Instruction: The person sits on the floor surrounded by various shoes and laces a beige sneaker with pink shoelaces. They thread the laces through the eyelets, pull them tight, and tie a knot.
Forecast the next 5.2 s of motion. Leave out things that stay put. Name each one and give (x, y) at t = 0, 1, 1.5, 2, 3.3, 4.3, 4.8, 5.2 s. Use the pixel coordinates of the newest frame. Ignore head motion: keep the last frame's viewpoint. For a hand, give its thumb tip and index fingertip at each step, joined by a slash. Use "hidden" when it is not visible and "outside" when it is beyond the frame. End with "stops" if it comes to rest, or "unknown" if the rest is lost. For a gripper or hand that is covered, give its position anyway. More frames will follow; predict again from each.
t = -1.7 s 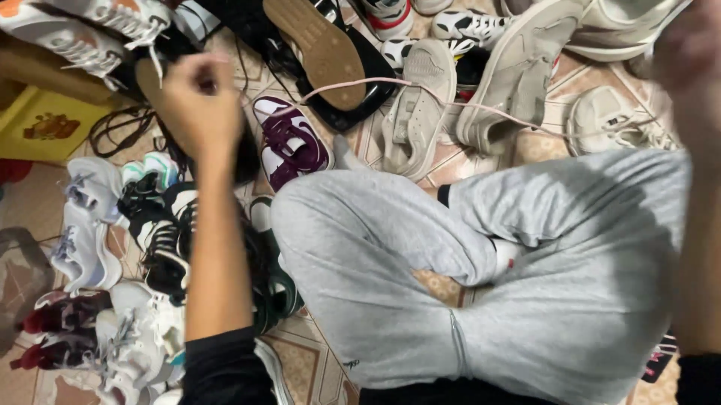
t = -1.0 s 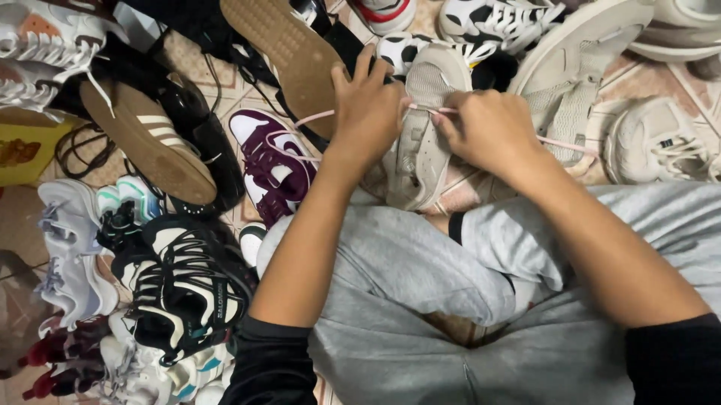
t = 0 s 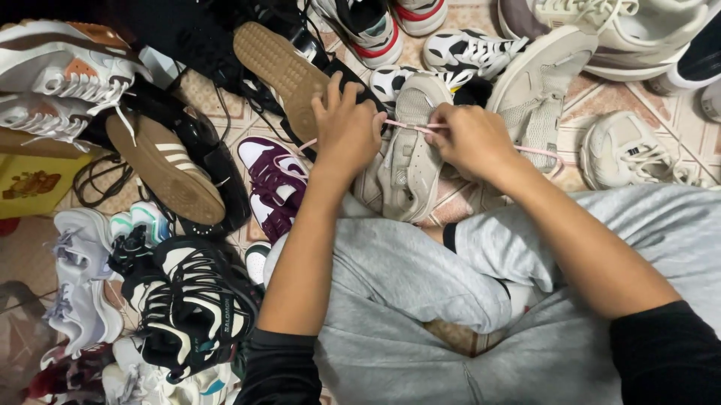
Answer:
pink shoelace: (415, 128) (443, 337) outside outside outside (436, 196) (438, 158) (426, 143)
left hand: (383, 115)/(371, 118) (227, 212)/(257, 266) unknown
right hand: (434, 138)/(440, 128) outside/(714, 143) unknown

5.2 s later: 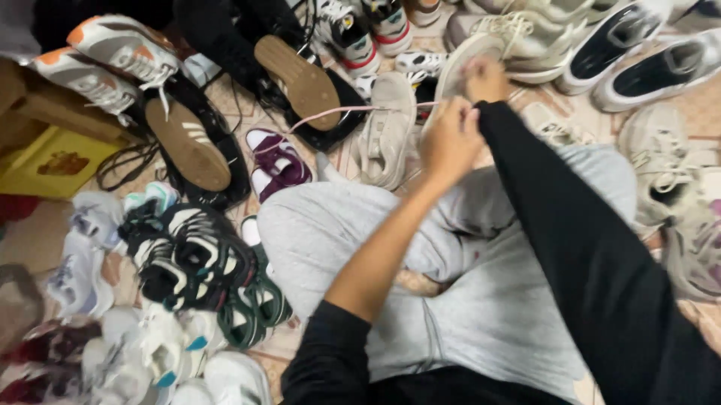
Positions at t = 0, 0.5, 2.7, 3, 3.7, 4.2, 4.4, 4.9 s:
pink shoelace: (390, 109) (436, 127) (414, 119) (410, 110) (392, 71) (364, 111) (365, 116) (367, 116)
beige mesh sneaker: (386, 129) (386, 129) (395, 145) (394, 145) (385, 159) (385, 159) (385, 159) (391, 162)
left hand: (473, 121)/(474, 119) (400, 84)/(399, 80) (397, 119)/(395, 120) (390, 114)/(392, 109) (362, 77)/(357, 61) (303, 73)/(294, 59) (299, 84)/(294, 76) (377, 140)/(366, 141)
right hand: (471, 70)/(465, 75) (402, 218)/(402, 219) unknown

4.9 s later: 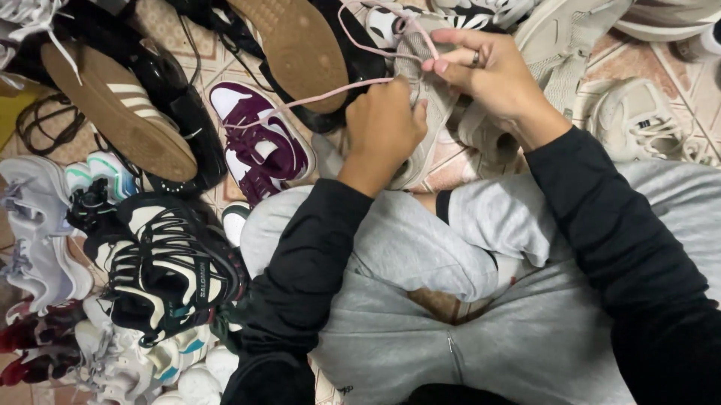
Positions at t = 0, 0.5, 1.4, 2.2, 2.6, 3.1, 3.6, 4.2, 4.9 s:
pink shoelace: (406, 56) (416, 59) (419, 64) (425, 63) (426, 65) (425, 69) (429, 76) (412, 88) (408, 101)
beige mesh sneaker: (424, 104) (421, 102) (419, 107) (426, 100) (427, 103) (424, 109) (431, 114) (420, 122) (423, 144)
beige mesh sneaker: (552, 56) (552, 56) (552, 56) (552, 56) (552, 56) (552, 56) (552, 56) (537, 98) (524, 110)
left hand: (418, 103)/(400, 101) (423, 111)/(420, 85) (415, 115)/(424, 96) (432, 114)/(429, 87) (431, 116)/(432, 91) (429, 118)/(429, 92) (428, 126)/(426, 96) (415, 137)/(412, 113) (415, 144)/(416, 126)
right hand: (440, 67)/(431, 33) (441, 72)/(438, 61) (438, 75)/(433, 70) (454, 78)/(445, 69) (454, 80)/(446, 65) (449, 82)/(441, 86) (448, 89)/(457, 83) (433, 99)/(438, 95) (431, 111)/(427, 86)

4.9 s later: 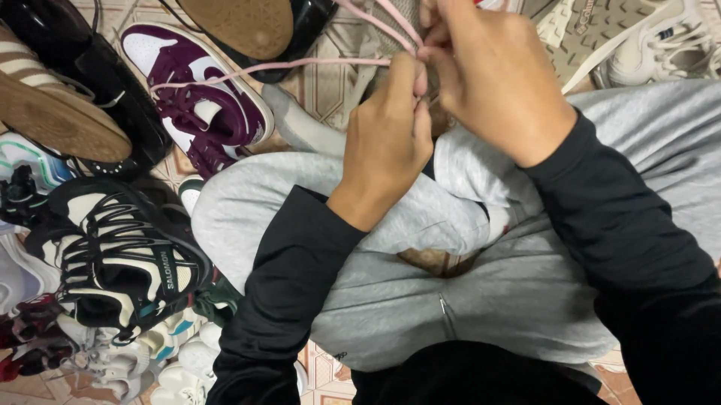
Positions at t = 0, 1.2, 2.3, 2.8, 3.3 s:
beige mesh sneaker: (421, 88) (412, 72) (417, 70) stops
left hand: (417, 106)/(418, 84) (409, 94)/(401, 56) (411, 93)/(401, 56) (412, 90)/(396, 24) (412, 89)/(393, 18)
right hand: (436, 55)/(432, 17) (438, 38)/(437, 29) (435, 36)/(436, 36) (442, 67)/(439, 24) (436, 57)/(445, 28)

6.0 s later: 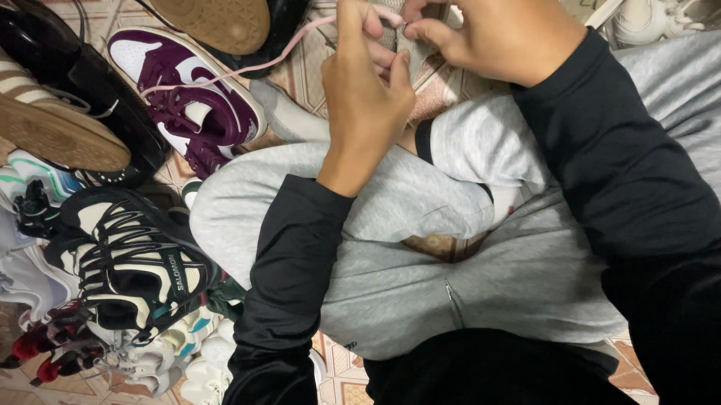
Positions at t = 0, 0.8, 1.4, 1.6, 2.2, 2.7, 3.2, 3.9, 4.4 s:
pink shoelace: (389, 16) (393, 10) (383, 7) (383, 7) (384, 7) (379, 8) (383, 5) (388, 2) (400, 5)
left hand: (398, 56)/(379, 21) (398, 39)/(380, 5) (392, 37)/outside (392, 35)/outside (394, 33)/outside (392, 34)/outside (397, 29)/outside (396, 33)/outside (394, 33)/outside
right hand: (422, 24)/(425, 11) (424, 10)/(450, 9) (415, 11)/(442, 12) (415, 16)/(434, 6) (416, 14)/(439, 11) (420, 24)/(450, 30) (419, 13)/(429, 14) (434, 37)/(432, 31) (447, 106)/(446, 102)

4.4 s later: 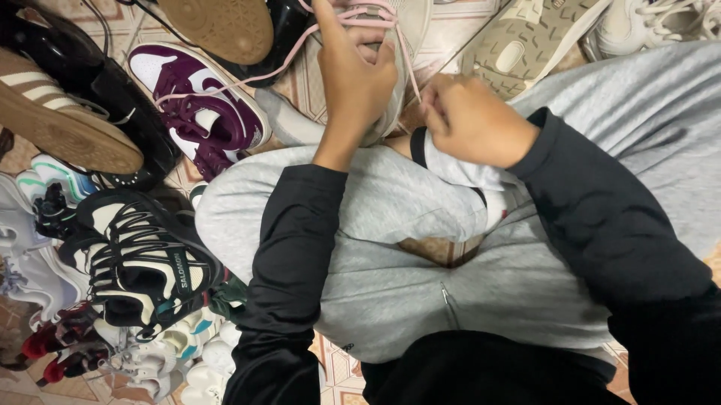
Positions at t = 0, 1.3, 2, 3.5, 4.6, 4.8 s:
pink shoelace: (385, 24) (381, 13) outside (396, 10) outside outside
beige mesh sneaker: (394, 58) (380, 64) (370, 48) stops
left hand: (382, 49)/outside (368, 2)/outside (367, 29)/outside (333, 27)/(326, 25) (310, 7)/(298, 16) (325, 12)/(306, 28)
right hand: (431, 112)/(431, 109) (409, 52)/(410, 55) (394, 16)/outside outside outside unknown

